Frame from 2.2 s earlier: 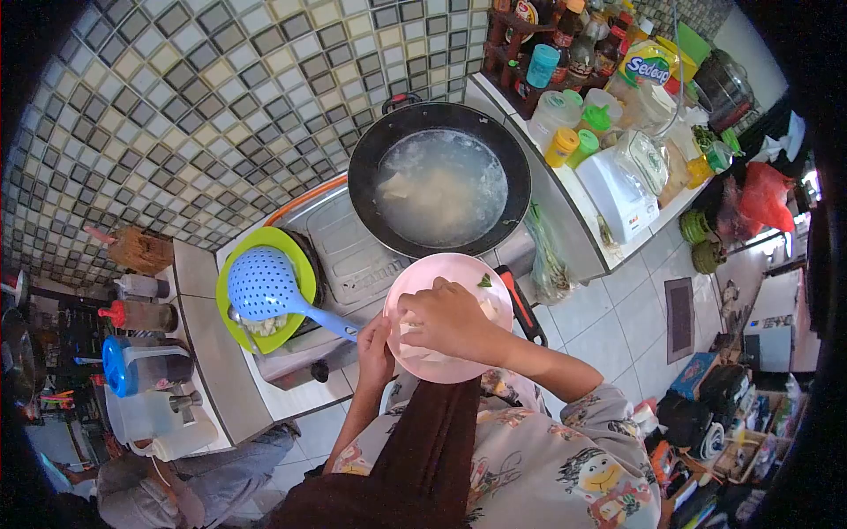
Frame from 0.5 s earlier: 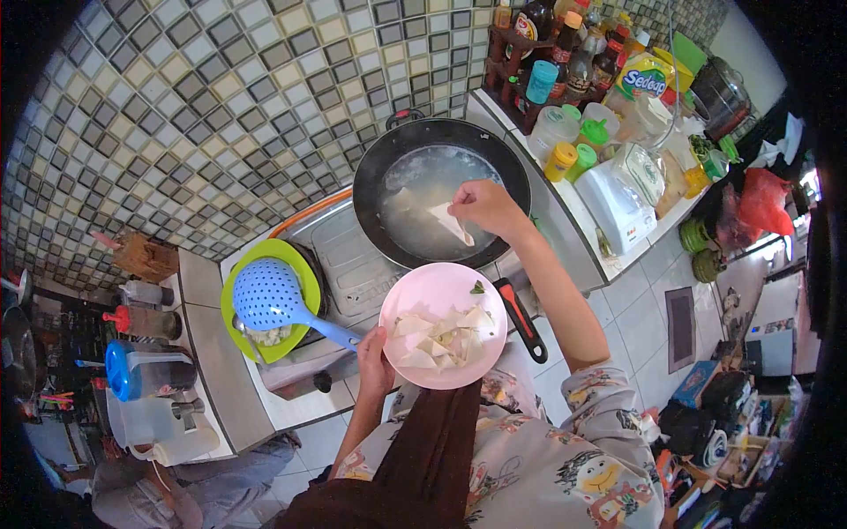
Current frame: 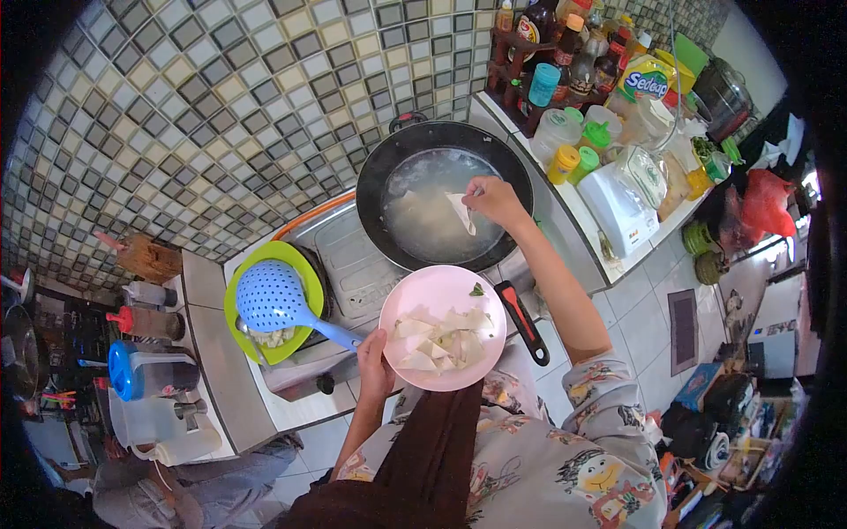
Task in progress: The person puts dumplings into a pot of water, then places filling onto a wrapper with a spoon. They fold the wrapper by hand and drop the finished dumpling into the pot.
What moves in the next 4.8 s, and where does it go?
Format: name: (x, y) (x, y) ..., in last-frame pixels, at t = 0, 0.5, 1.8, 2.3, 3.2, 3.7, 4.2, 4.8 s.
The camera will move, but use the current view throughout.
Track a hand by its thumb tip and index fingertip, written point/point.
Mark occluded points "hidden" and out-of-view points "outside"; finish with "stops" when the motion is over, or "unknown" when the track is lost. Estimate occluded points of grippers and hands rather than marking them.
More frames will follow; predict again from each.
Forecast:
clump of folded dumplings: (462, 212) (452, 214) (443, 217) (444, 221) (455, 212) (476, 229) hidden hidden
folded white dumpling: (412, 328) (413, 330) (413, 331) (414, 331) (413, 330) (411, 330) (419, 327) (423, 312)
right hand: (466, 202)/(470, 199) (461, 212)/(466, 208) (458, 217)/(457, 214) (452, 214)/(455, 213) (461, 209)/(465, 208) (483, 221)/(488, 207) (452, 288)/(448, 272) (428, 308)/(430, 300)

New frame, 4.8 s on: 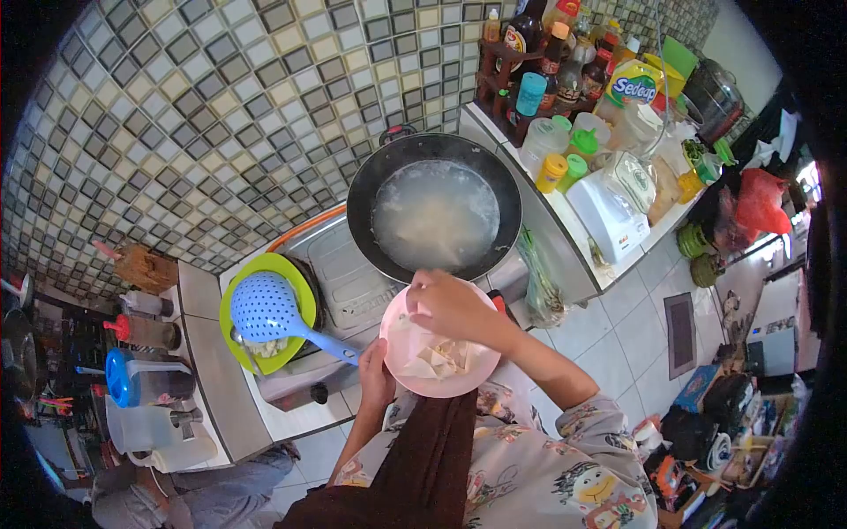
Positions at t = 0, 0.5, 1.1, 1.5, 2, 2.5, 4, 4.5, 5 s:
pink plastic plate: (442, 337) (438, 334) (436, 326) (444, 327) (431, 333) (429, 327) (437, 328) (418, 321) (437, 326)
folded white dumpling: (410, 321) (469, 207) hidden hidden hidden hidden hidden hidden hidden
left hand: (381, 342)/(395, 335) (377, 341)/(392, 333) (377, 336)/(390, 333) (382, 336)/(396, 330) (371, 345)/(384, 340) (368, 337)/(383, 331) (377, 337)/(389, 333) (359, 333)/(372, 327) (378, 335)/(393, 330)
right hand: (416, 317)/(418, 310) (472, 202)/(478, 191) (451, 326)/(441, 307) (431, 358)/(426, 348) (471, 231)/(473, 229) (468, 207)/(471, 191) (473, 190)/(473, 182) (454, 181)/(454, 163) (457, 319)/(445, 311)

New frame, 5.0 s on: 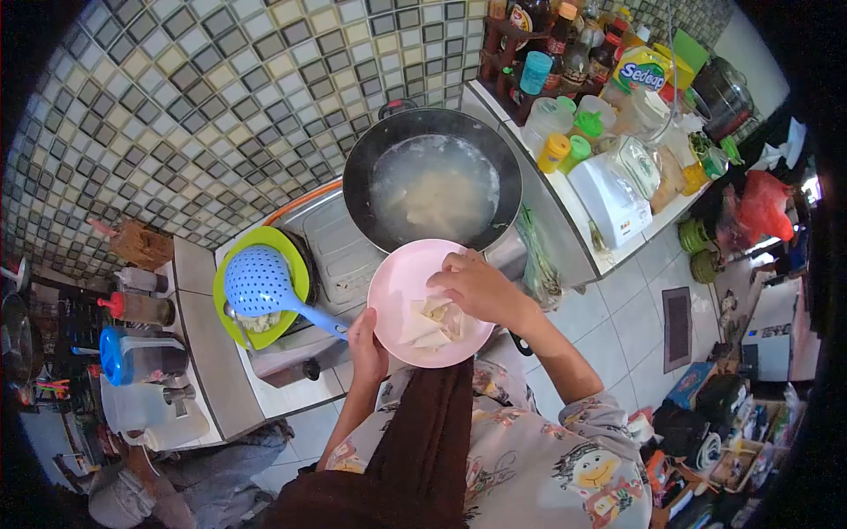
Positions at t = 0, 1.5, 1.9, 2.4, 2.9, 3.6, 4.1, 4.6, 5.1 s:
pink plastic plate: (430, 303) (422, 302) (414, 300) (428, 299) (428, 306) (418, 299) (407, 297) (416, 298) (426, 307)
folded white dumpling: hidden hidden hidden (423, 305) (414, 320) (423, 173) hidden hidden hidden
left hand: (370, 310)/(385, 305) (358, 312)/(371, 306) (350, 314)/(364, 306) (368, 307)/(383, 304) (367, 312)/(381, 308) (358, 311)/(371, 302) (347, 311)/(358, 303) (357, 308)/(372, 301) (367, 313)/(380, 308)
right hand: (450, 296)/(438, 287) (445, 160)/(450, 152) (413, 151)/(416, 145) (427, 318)/(419, 300) (419, 326)/(422, 317) (432, 172)/(435, 166) (415, 169)/(415, 151) (424, 295)/(409, 286) (416, 312)/(407, 303)

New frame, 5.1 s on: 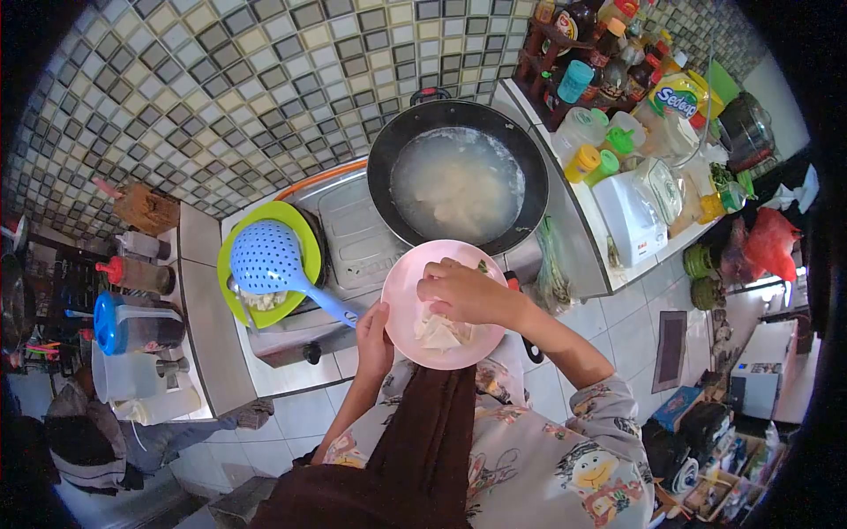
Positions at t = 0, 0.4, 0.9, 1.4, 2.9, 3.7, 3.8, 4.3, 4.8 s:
pink plastic plate: (445, 304) (448, 304) (448, 297) (457, 288) (453, 277) (438, 286) (432, 286) (435, 278) (445, 292)
folded white dumpling: (431, 308) (454, 268) (494, 193) hidden hidden hidden hidden hidden hidden
folded white dumpling: hidden hidden hidden hidden (483, 297) (502, 164) (494, 165) hidden hidden
folded white dumpling: hidden hidden hidden hidden (442, 313) (425, 321) (420, 321) (424, 314) (433, 329)
left hand: (384, 305)/(397, 301) (385, 303)/(399, 300) (382, 300)/(396, 298) (394, 288)/(407, 286) (388, 286)/(402, 282) (372, 291)/(386, 286) (366, 292)/(379, 284) (369, 285)/(383, 281) (378, 296)/(394, 292)
right hand: (435, 309)/(427, 299) (444, 285)/(447, 277) (501, 195)/(495, 187) (512, 284)/(505, 267) (485, 310)/(500, 297) (510, 163)/(511, 155) (506, 160)/(506, 150) (478, 253)/(472, 233) (442, 309)/(440, 298)

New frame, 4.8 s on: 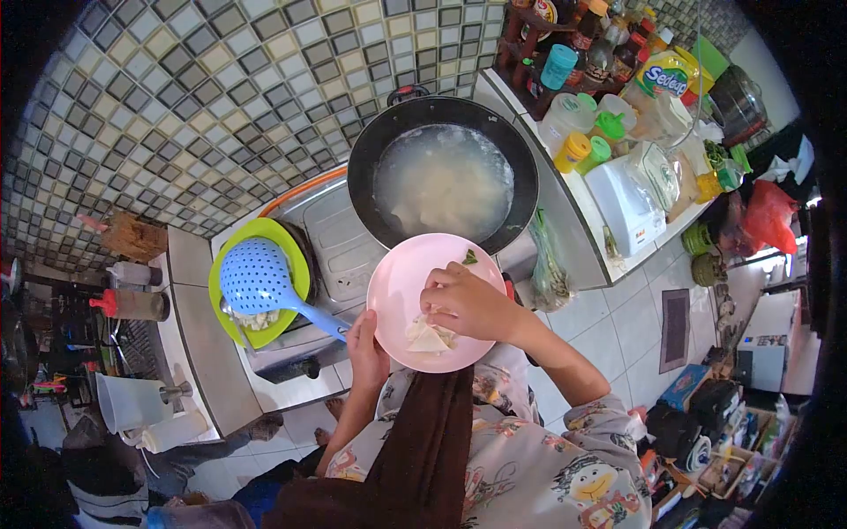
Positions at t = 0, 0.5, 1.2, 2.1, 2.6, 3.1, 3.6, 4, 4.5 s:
pink plastic plate: (435, 303) (426, 304) (416, 296) (438, 299) (434, 302) (424, 306) (408, 299) (426, 293) (428, 293)
folded white dumpling: (429, 319) (462, 189) hidden hidden hidden hidden hidden hidden hidden
folded white dumpling: (426, 341) (419, 338) (408, 332) (428, 333) (422, 331) (442, 257) hidden hidden hidden
folded white dumpling: hidden hidden hidden hidden (432, 338) (422, 335) (410, 327) (426, 324) (427, 324)
left hand: (367, 313)/(383, 307) (362, 313)/(375, 310) (350, 307)/(365, 301) (371, 314)/(384, 305) (369, 313)/(379, 308) (360, 318)/(375, 313) (346, 311)/(360, 306) (361, 307)/(374, 298) (367, 315)/(378, 304)
right hand: (433, 322)/(429, 311) (477, 187)/(479, 184) (471, 141)/(472, 125) (447, 343)/(463, 335) (439, 330)/(448, 325) (439, 255)/(450, 252) (462, 200)/(472, 185) (454, 319)/(456, 298) (433, 326)/(450, 312)

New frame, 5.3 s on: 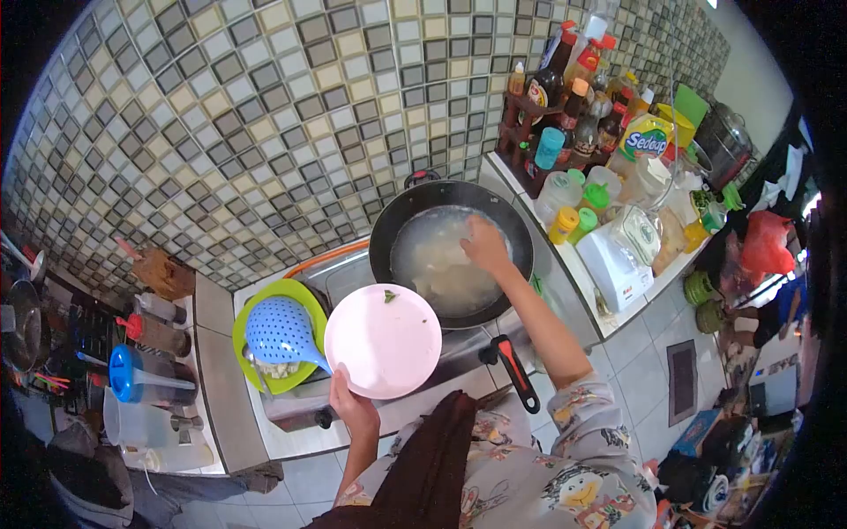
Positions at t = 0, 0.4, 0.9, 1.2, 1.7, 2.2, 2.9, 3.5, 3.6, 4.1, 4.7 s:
pink plastic plate: (383, 341) (435, 337) (554, 348) (629, 331) (724, 283) (704, 240) (699, 227) stops
square dumpling wrapper: hidden hidden (658, 169) (658, 169) (658, 169) (658, 169) (658, 169) (657, 166) (666, 168) (671, 229) (668, 237)
left hand: (337, 373)/(345, 360) (375, 365)/(390, 353) (501, 373)/(499, 351) (596, 359)/(587, 336) (644, 335)/(645, 348) (635, 353)/(638, 355) (637, 324)/(636, 319) (640, 296)/(639, 294) (649, 289)/(647, 289) (687, 244)/(680, 240) (675, 240)/(668, 237)
right hand: (466, 240)/(470, 220) (560, 322)/(560, 310) (596, 382)/(585, 393) (653, 361)/(643, 373) (731, 308)/(722, 317) (705, 249)/(701, 258) (703, 228)/(702, 222) (676, 172)/(675, 162) (685, 165)/(685, 155) (685, 222)/(682, 213) (684, 230)/(679, 224)

